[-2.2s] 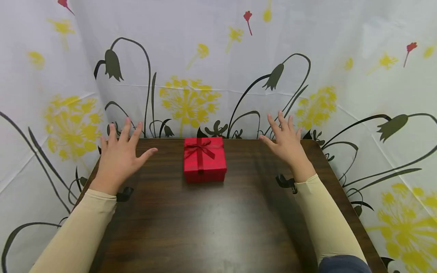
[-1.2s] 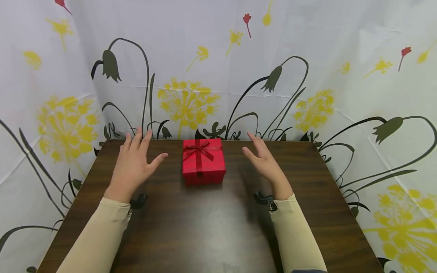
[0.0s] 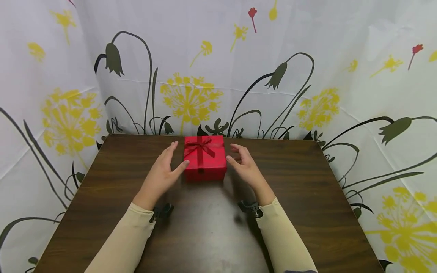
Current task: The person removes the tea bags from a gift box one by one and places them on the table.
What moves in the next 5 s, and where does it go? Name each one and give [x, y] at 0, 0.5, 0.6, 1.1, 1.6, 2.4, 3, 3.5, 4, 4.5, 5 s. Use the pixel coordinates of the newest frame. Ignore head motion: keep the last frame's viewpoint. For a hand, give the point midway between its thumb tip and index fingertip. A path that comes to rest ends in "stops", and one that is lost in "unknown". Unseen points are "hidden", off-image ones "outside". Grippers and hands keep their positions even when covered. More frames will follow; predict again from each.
red gift box lid with ribbon bow: [205, 154] [205, 154] [205, 154] [206, 153] [206, 153] [205, 151] [204, 146] [197, 139] [175, 145] [150, 155] [151, 157]
left hand: [176, 152] [179, 159] [179, 159] [180, 160] [181, 161] [180, 159] [179, 157] [170, 151] [147, 160] [121, 171] [123, 173]
right hand: [219, 151] [215, 159] [215, 160] [215, 161] [216, 161] [215, 158] [215, 154] [210, 151] [193, 158] [168, 171] [162, 179]

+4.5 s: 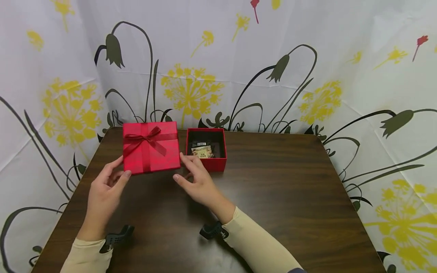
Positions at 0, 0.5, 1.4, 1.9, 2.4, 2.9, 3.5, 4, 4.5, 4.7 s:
red gift box lid with ribbon bow: [151, 147] [153, 149] [159, 158] stops
left hand: [122, 163] [124, 165] [133, 168] [136, 173] [137, 171] [138, 171] [130, 168] [137, 161] [156, 137] [163, 130]
right hand: [169, 164] [163, 172] [166, 175] [164, 179] [165, 178] [164, 177] [170, 178] [186, 163] [198, 150] [200, 145]

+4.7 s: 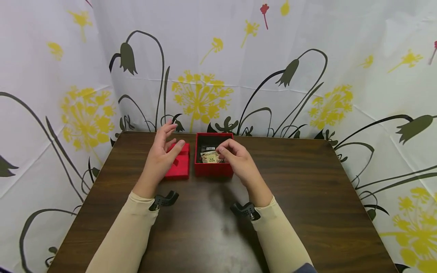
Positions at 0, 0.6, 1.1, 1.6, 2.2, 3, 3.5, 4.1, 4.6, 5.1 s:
tea bag with pale yellow label: [210, 158] [210, 158] [210, 158] [210, 158] [210, 158] [210, 158] [206, 157] [209, 152] [211, 144] [229, 140]
left hand: [174, 134] [191, 136] [199, 143] [200, 145] stops
right hand: [210, 149] [214, 144] [208, 138] [206, 141] [207, 151] [205, 156] [204, 157] [201, 149] [204, 144] [223, 141]

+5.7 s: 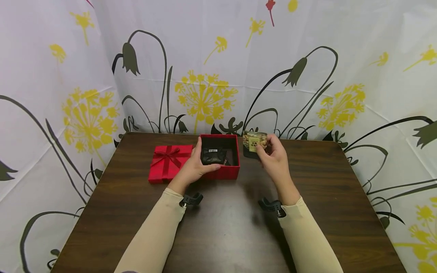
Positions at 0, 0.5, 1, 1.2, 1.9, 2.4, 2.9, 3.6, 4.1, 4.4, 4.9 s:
tea bag with pale yellow label: [254, 144] [273, 153] [267, 154] [261, 158] stops
right hand: [249, 145] [266, 153] [260, 155] [256, 157] [253, 161] [251, 159] [252, 159] [254, 159] [254, 159] [254, 155] [246, 150]

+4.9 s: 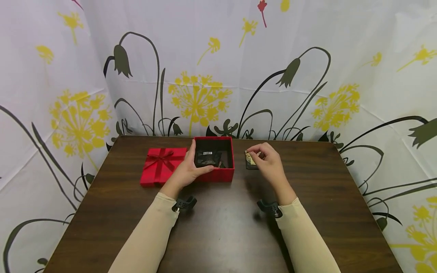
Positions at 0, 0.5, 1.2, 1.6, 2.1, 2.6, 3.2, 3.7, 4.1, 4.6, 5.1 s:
right hand: [240, 152] [223, 145] [202, 146] [203, 152] [201, 154] [198, 155] [200, 155] [199, 159] [200, 153] [204, 150] [207, 149]

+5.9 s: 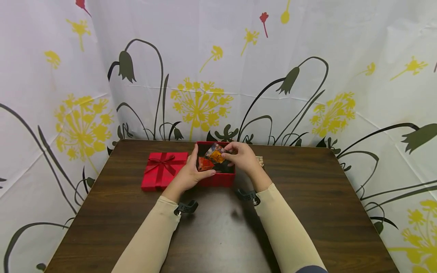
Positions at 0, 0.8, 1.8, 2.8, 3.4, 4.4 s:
tea bag with orange label and black back: [216, 155] [232, 153] [277, 162] stops
right hand: [213, 154] [229, 156] [276, 158] [271, 165] stops

